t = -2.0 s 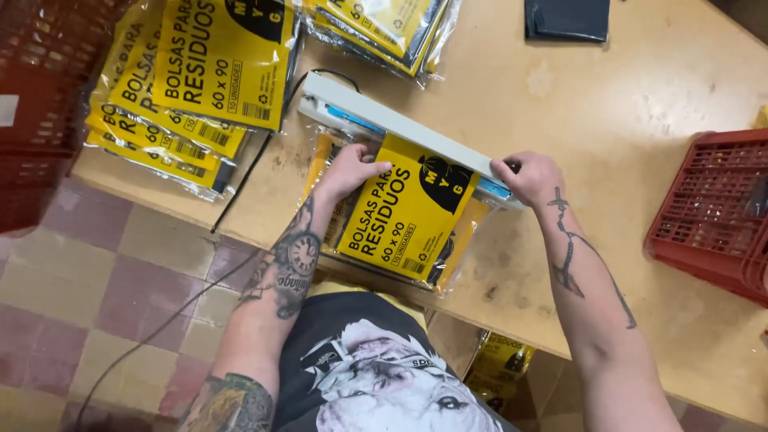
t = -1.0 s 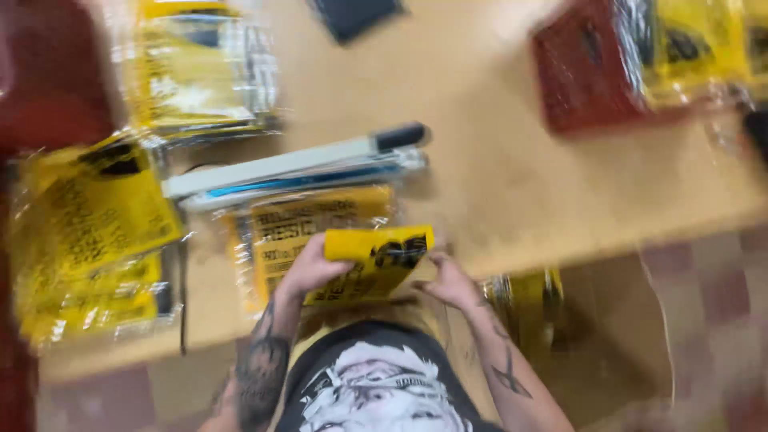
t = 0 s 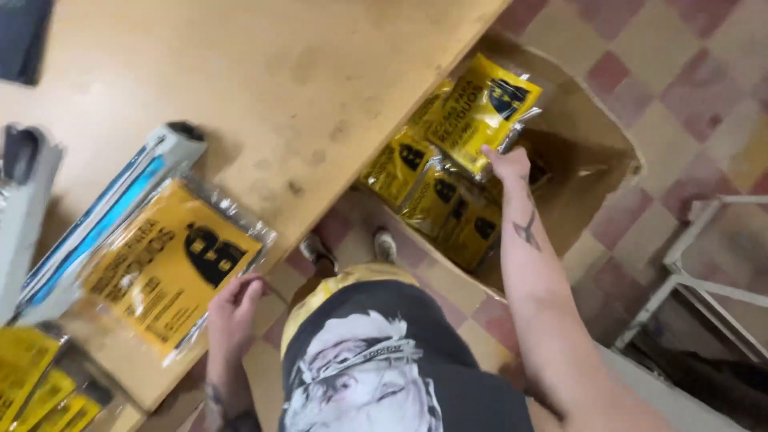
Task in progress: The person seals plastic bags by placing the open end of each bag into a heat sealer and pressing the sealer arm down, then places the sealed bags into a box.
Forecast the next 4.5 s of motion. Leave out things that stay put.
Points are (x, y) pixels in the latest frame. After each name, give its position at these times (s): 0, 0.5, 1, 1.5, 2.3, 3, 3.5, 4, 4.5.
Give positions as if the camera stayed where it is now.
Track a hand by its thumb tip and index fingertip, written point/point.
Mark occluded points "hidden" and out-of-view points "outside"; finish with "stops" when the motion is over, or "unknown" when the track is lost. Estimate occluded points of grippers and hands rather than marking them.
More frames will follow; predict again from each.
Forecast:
heat sealer arm with black handle: (18, 228) (18, 228) (18, 228) (18, 228) (18, 228) (18, 228) (18, 228) (18, 228) (37, 232)
yellow 60x90 trash bag pack: outside outside outside (62, 374) (151, 295) (161, 298) (154, 299) (186, 249) (137, 257)
left hand: (259, 286)/(267, 281) (61, 380)/(65, 376) outside (70, 427)/(58, 406) (82, 308)/(101, 311) (63, 317)/(90, 304) (47, 318)/(80, 324) (124, 268)/(120, 263) (85, 267)/(105, 272)
right hand: (482, 146)/(509, 155) (358, 247)/(361, 230) (292, 278)/(296, 263) (104, 346)/(83, 303) (156, 220)/(139, 219) (203, 233)/(200, 220) (168, 226)/(165, 215) (176, 163)/(176, 155) (87, 168)/(129, 147)

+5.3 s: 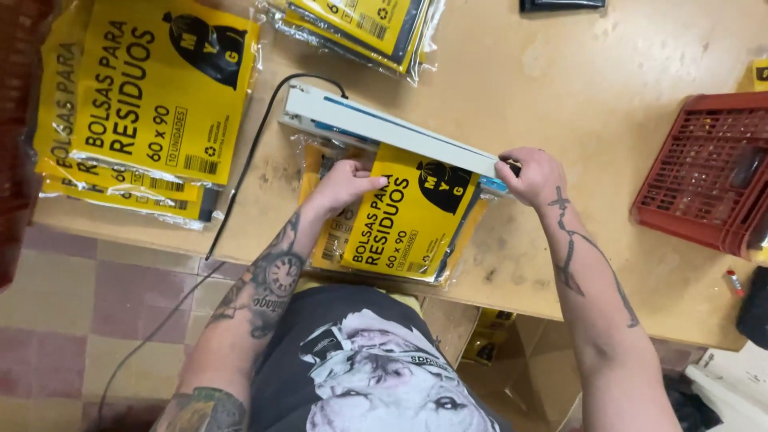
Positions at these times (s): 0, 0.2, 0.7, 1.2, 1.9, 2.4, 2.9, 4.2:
heat sealer arm with black handle: (408, 137) (404, 133) (468, 155) stops
yellow 60x90 trash bag pack: (412, 214) (409, 213) (414, 210) (568, 403) hidden hidden hidden hidden
yellow 60x90 trash bag pack: (164, 94) (164, 94) (164, 94) (164, 94) (164, 94) (164, 94) (175, 79) (414, 226)
left hand: (387, 185)/(374, 175) (398, 181)/(368, 166) (406, 187)/(378, 168) outside (546, 352)/(543, 357) (390, 301)/(387, 290) (165, 94)/(94, 94) (401, 182)/(381, 171)
right hand: (490, 165)/(497, 159) (494, 165)/(497, 161) (554, 180)/(576, 164) (536, 378)/(543, 376) (478, 374)/(471, 378) (476, 315)/(470, 306) (451, 315)/(444, 306) (485, 192)/(480, 193)

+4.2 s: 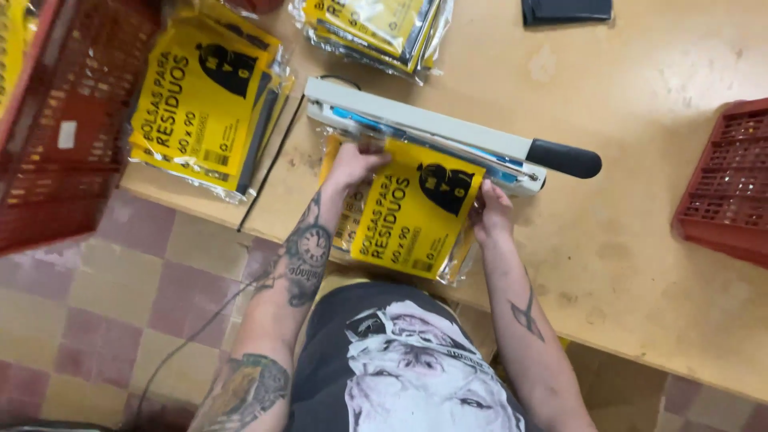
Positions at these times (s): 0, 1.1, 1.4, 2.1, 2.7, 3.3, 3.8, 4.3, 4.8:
heat sealer arm with black handle: (451, 126) (407, 124) (412, 124) (452, 120) stops
yellow 60x90 trash bag pack: (418, 210) (415, 198) (415, 202) (423, 203) outside hidden hidden hidden hidden
yellow 60x90 trash bag pack: (202, 106) (202, 106) (202, 106) (202, 106) (202, 106) (202, 106) (202, 106) (208, 102) (262, 169)
left hand: (399, 158)/(385, 153) (387, 160)/(381, 155) (383, 165)/(381, 155) (413, 184)/(410, 168) (588, 336)/(601, 331) (485, 319)/(488, 310) (208, 134)/(197, 128) (195, 129)/(164, 135) (240, 234)/(221, 218)
right hand: (486, 178)/(482, 180) (488, 151)/(496, 151) (492, 152)/(501, 152) (567, 190)/(599, 172) outside (463, 364)/(459, 362) (452, 322)/(455, 320) (424, 304)/(429, 301) (389, 274)/(396, 242)

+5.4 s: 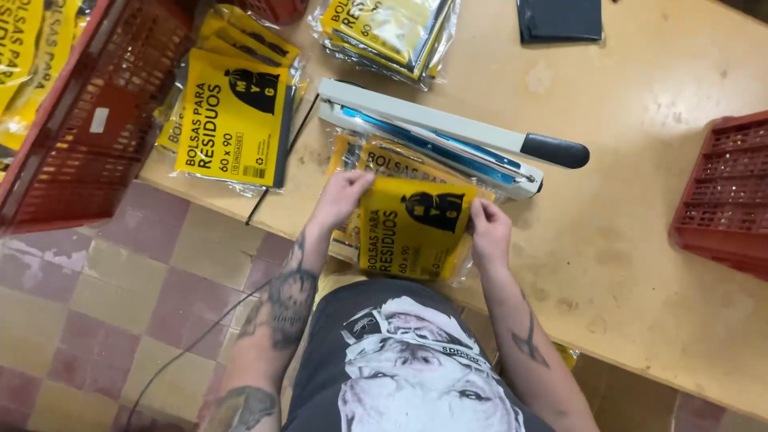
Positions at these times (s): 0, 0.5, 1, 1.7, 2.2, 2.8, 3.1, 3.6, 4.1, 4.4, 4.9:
heat sealer arm with black handle: (451, 122) (451, 122) (419, 124) (415, 126) (448, 125) (454, 117) stops
yellow 60x90 trash bag pack: (414, 228) (421, 194) (420, 199) (419, 199) (421, 199) (544, 340) outside hidden hidden hidden hidden
yellow 60x90 trash bag pack: (235, 118) (235, 118) (235, 118) (235, 118) (235, 118) (235, 118) (235, 118) (235, 118) (235, 118) (240, 113) (278, 149)
left hand: (373, 182)/(375, 191) (406, 159)/(396, 147) (397, 157)/(386, 152) (391, 159)/(383, 157) (420, 164)/(402, 153) (535, 307)/(543, 294) (596, 337)/(601, 339) (512, 292)/(514, 290) (262, 159)/(255, 157) (222, 125)/(188, 123) (242, 189)/(232, 169)
right hand: (471, 199)/(465, 200) (625, 155)/(606, 151) (493, 152)/(504, 151) (490, 152)/(501, 153) (525, 157)/(546, 143) (562, 393)/(594, 393) outside (481, 369)/(481, 362) (472, 298)/(473, 289) (445, 278)/(451, 273) (407, 265)/(413, 242)

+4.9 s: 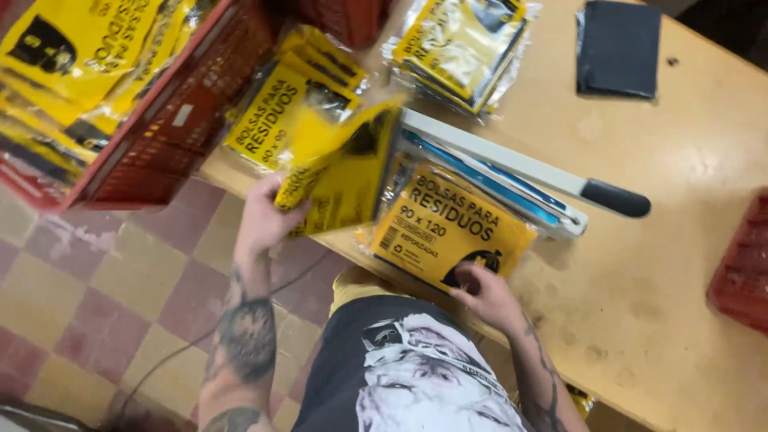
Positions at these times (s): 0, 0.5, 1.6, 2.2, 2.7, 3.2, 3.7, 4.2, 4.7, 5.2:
heat sealer arm with black handle: (518, 160) (518, 160) (495, 153) (475, 161) (470, 161) (469, 162) (511, 157) stops
yellow 60x90 trash bag pack: (342, 168) (443, 244) (459, 221) (455, 225) (453, 224) (453, 227) (476, 249) outside outside hidden
left hand: (307, 202)/(301, 182) (417, 197)/(418, 201) (445, 162)/(444, 161) (448, 189)/(432, 174) (436, 186)/(426, 179) (437, 190)/(422, 180) (484, 236)/(478, 223) (626, 410)/(635, 404) outside (441, 257)/(435, 251)
right hand: (448, 296)/(455, 273) (515, 242)/(514, 241) (571, 203)/(582, 189) (545, 196)/(547, 198) (545, 195)/(549, 198) (546, 199)/(549, 200) (600, 270)/(619, 258) outside outside (487, 380)/(488, 371)

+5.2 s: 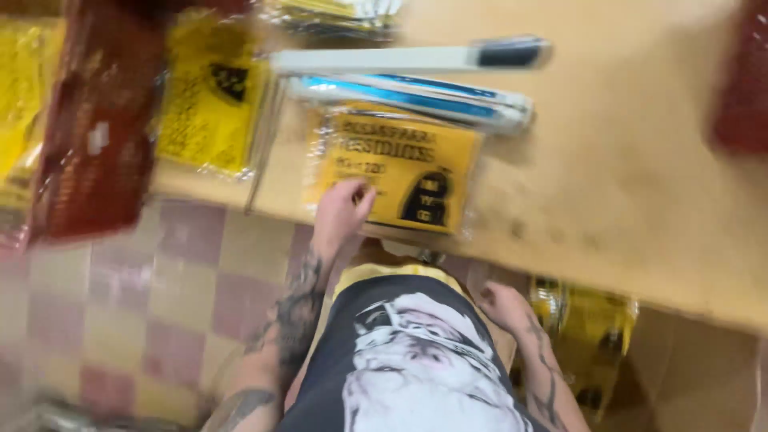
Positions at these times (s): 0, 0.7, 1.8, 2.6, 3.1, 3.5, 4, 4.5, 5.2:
heat sealer arm with black handle: (408, 58) (408, 58) (408, 58) (382, 85) (386, 82) (388, 84) (408, 64) stops
yellow 60x90 trash bag pack: (210, 106) (221, 111) (404, 166) (395, 155) (394, 147) (397, 152) (420, 174) (599, 418) hidden
left hand: (375, 192)/(369, 188) (210, 114)/(179, 116) (366, 103)/(355, 104) (367, 117)/(354, 125) (362, 117)/(362, 118) (365, 123)/(364, 123) (407, 172)/(422, 156) (585, 264)/(600, 263) (399, 234)/(398, 228)
right hand: (481, 304)/(481, 295) (423, 259)/(430, 252) (461, 123)/(459, 125) (468, 92)/(478, 97) (477, 93)/(486, 94) (475, 96)/(488, 95) (516, 207)/(522, 192) outside (459, 304)/(457, 296)

